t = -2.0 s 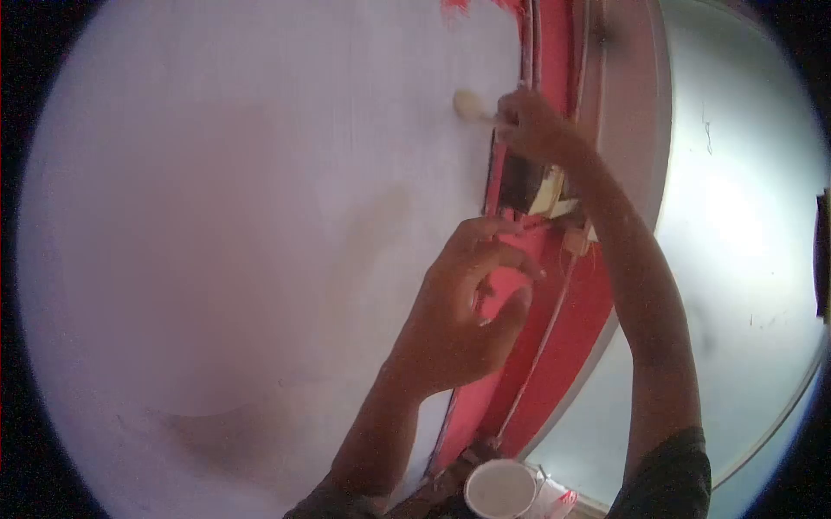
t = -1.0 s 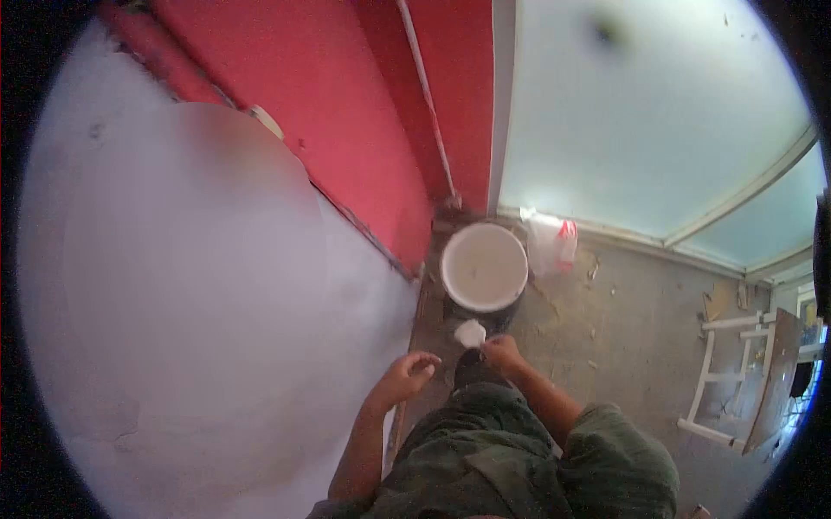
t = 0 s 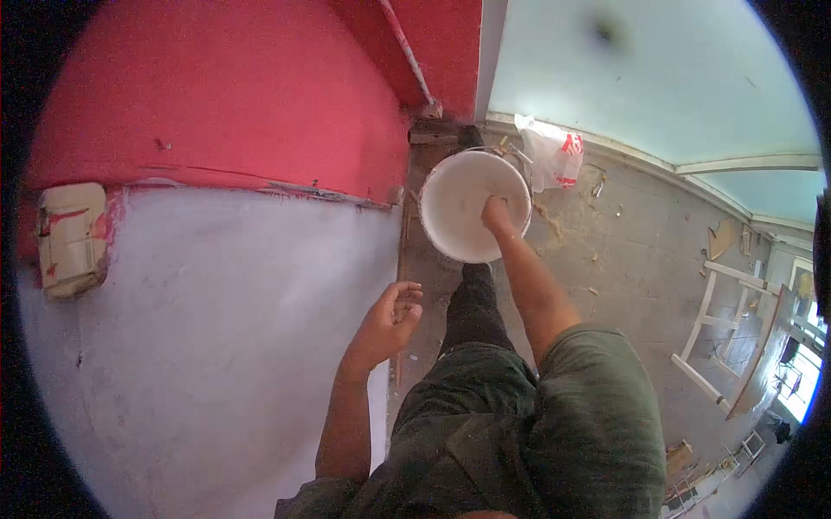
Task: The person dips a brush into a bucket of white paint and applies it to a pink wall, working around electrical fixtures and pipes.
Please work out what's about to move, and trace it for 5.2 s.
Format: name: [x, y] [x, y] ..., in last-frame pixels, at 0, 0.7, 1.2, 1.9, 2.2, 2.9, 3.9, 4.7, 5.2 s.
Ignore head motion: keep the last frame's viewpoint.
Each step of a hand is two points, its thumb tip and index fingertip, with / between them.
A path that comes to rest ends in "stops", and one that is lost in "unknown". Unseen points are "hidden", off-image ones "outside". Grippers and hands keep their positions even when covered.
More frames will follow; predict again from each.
paint brush: [488, 201] [462, 196] [453, 233] [455, 238] [463, 232] [364, 306] hidden hidden hidden
left hand: [420, 309]/[417, 289] [416, 298]/[417, 284] [425, 310]/[427, 294] [442, 338]/[443, 322] [446, 348]/[444, 326] [382, 406]/[372, 378] unknown
right hand: [487, 213]/[489, 209] [454, 207]/[451, 202] [470, 234]/[468, 232] [470, 253]/[463, 250] [483, 264]/[473, 244] [412, 341]/[397, 317] unknown

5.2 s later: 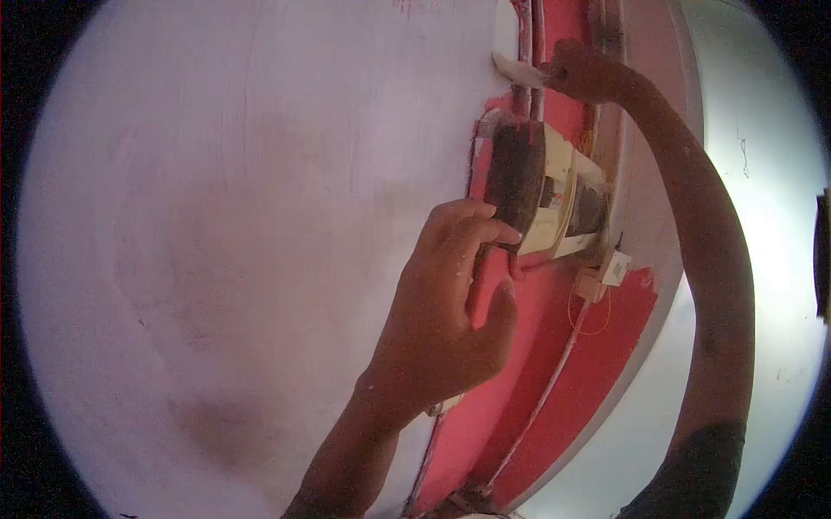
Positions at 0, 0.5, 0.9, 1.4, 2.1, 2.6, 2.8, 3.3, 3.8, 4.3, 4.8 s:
paint brush: [521, 71] [504, 76] [511, 24] [514, 95] [512, 83] [509, 78] [513, 99] [498, 43] outside [499, 36] [489, 21]
left hand: [506, 277]/[513, 233] [479, 309]/[488, 259] [492, 304]/[502, 256] [483, 226]/[493, 173] [488, 268]/[506, 218] [488, 273]/[511, 221] [505, 279]/[525, 228] [482, 189]/[506, 140] [468, 111]/[486, 66] [457, 62]/[468, 38] [400, 99]/[426, 66]
right hand: [548, 83]/[562, 73] [531, 63]/[532, 54] [543, 27]/[545, 18] [532, 97]/[537, 81] [534, 66]/[545, 51] [527, 80]/[534, 69] [542, 93]/[537, 79] [523, 30]/[525, 17] outside [525, 54]/[524, 31] [513, 11]/outside

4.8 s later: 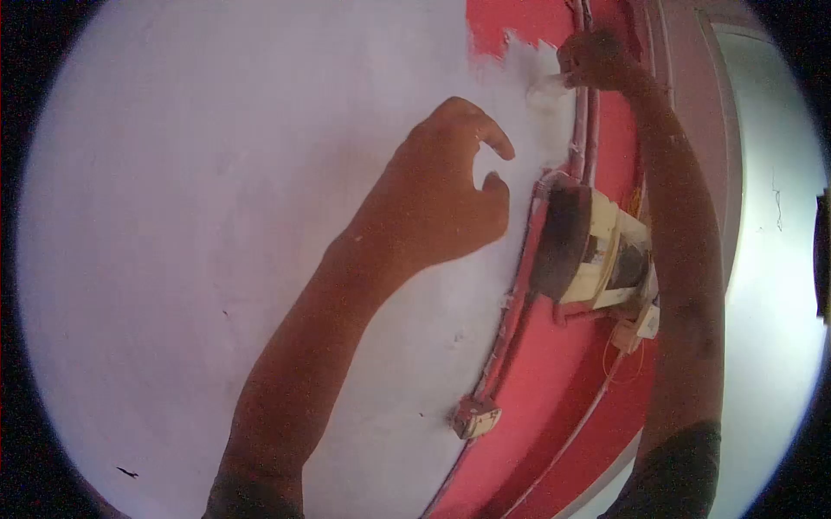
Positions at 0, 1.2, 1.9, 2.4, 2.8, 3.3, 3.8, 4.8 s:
paint brush: [549, 90] [542, 127] [520, 29] [514, 152] [507, 51] [514, 15] [501, 123] [488, 13]
left hand: [480, 179]/[500, 155] [494, 204]/[513, 163] [441, 243]/[460, 203] [470, 264]/[494, 221] [403, 266]/[422, 222] [397, 272]/[416, 231] [421, 275]/[441, 234] [358, 245]/[377, 198]
right hand: [570, 81]/[574, 67] [572, 124]/[572, 112] [537, 46]/[545, 40] [552, 150]/[553, 137] [527, 38]/[532, 26] [542, 21]/[544, 15] [536, 133]/[545, 120] [504, 40]/[514, 29]

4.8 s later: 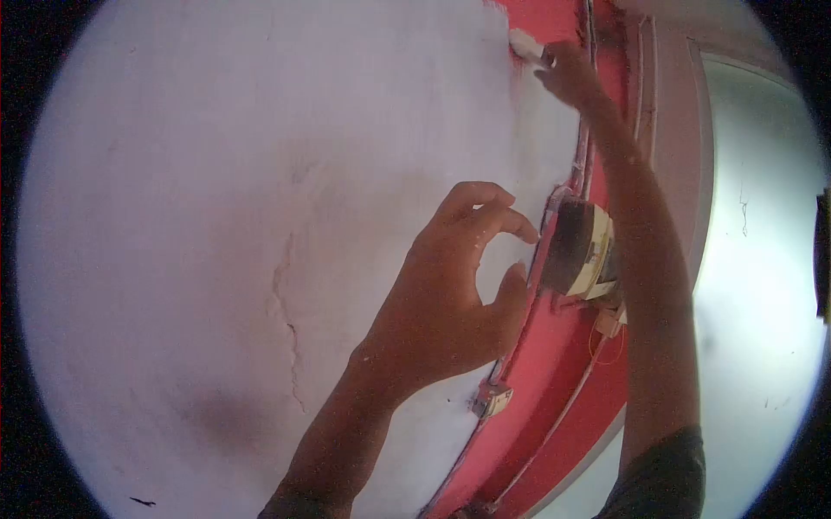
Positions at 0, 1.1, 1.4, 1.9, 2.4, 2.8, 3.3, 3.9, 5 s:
paint brush: [527, 47] [537, 22] [517, 84] [522, 135] [519, 47] [511, 24] [508, 176] [491, 53] [487, 148]
left hand: [507, 269]/[527, 237] [468, 281]/[483, 249] [495, 281]/[510, 252] [498, 268]/[516, 235] [445, 284]/[459, 250] [485, 301]/[501, 262] [500, 295]/[515, 261] [433, 297]/[448, 258] [386, 321]/[404, 278]
right hand: [538, 75]/[547, 65] [553, 40]/[565, 35] [534, 108]/[549, 98] [554, 135]/[562, 121] [539, 36]/[543, 21] [535, 45]/[540, 32] [547, 181]/[550, 167] [520, 37]/[522, 24] [526, 160]/[533, 145]

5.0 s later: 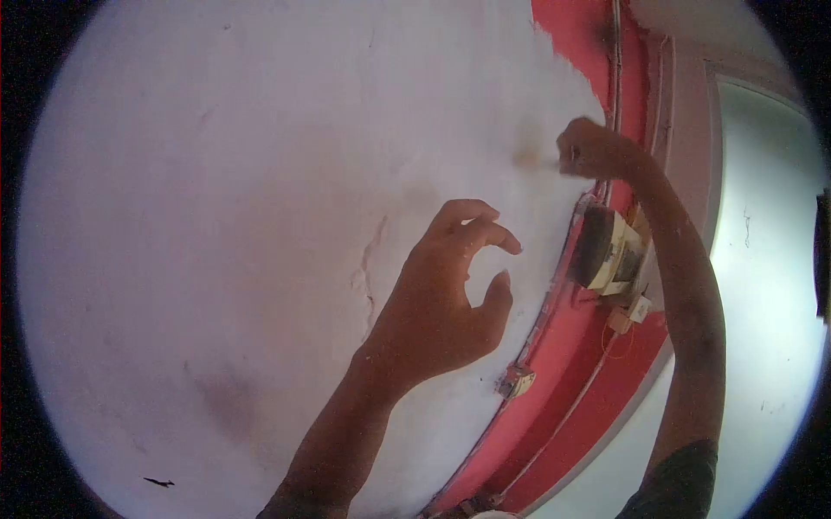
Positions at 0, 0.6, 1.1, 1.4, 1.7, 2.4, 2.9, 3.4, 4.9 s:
paint brush: [536, 160] [538, 66] [542, 92] [521, 232] [506, 264] [467, 283] [538, 113] [432, 411] [421, 401]
left hand: [493, 277]/[510, 247] [485, 294]/[495, 265] [502, 318]/[514, 291] [493, 344]/[506, 319] [471, 369]/[483, 343] [434, 373]/[441, 346] [445, 400]/[451, 376] [410, 441]/[417, 423] [392, 486]/[391, 473]
right hand: [566, 172]/[572, 160] [562, 58]/[566, 50] [555, 121]/[562, 109] [540, 262]/[543, 255] [534, 260]/[538, 255] [495, 307]/[500, 306] [560, 140]/[564, 138] [443, 433]/[443, 423] [434, 396]/[427, 416]

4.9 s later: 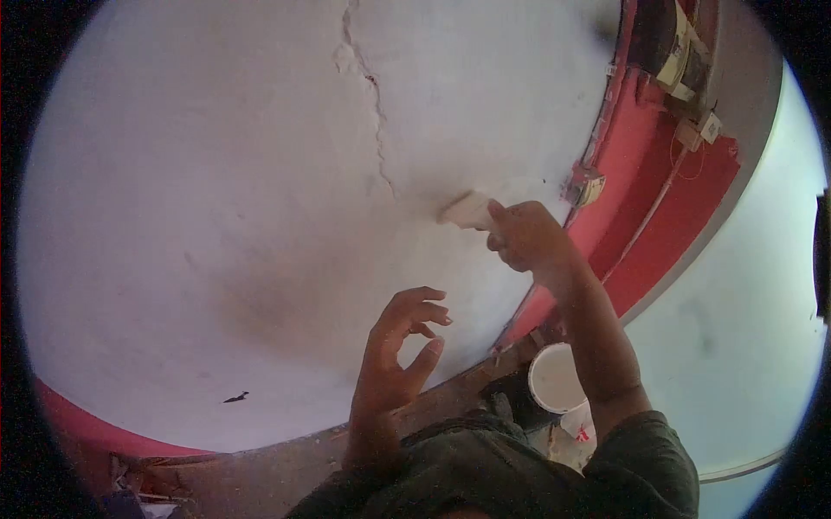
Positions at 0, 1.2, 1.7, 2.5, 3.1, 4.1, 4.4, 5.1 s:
paint brush: [473, 213] [514, 178] [518, 383] [569, 377] [558, 385] [545, 380] [541, 381] [532, 398]
left hand: [445, 339]/[443, 320] [485, 336]/[492, 312] [519, 353]/[524, 349] [555, 371]/[556, 371] [559, 375]/[562, 375] [562, 379]/[564, 381] [562, 377]/[565, 378] [570, 378]/[570, 379]
right hand: [488, 203]/[483, 232] [531, 229]/[537, 214] [522, 391]/[517, 402] [568, 385]/[564, 390] [558, 385]/[555, 384] [535, 394]/[535, 396] [542, 396]/[541, 395] [535, 401]/[538, 401]

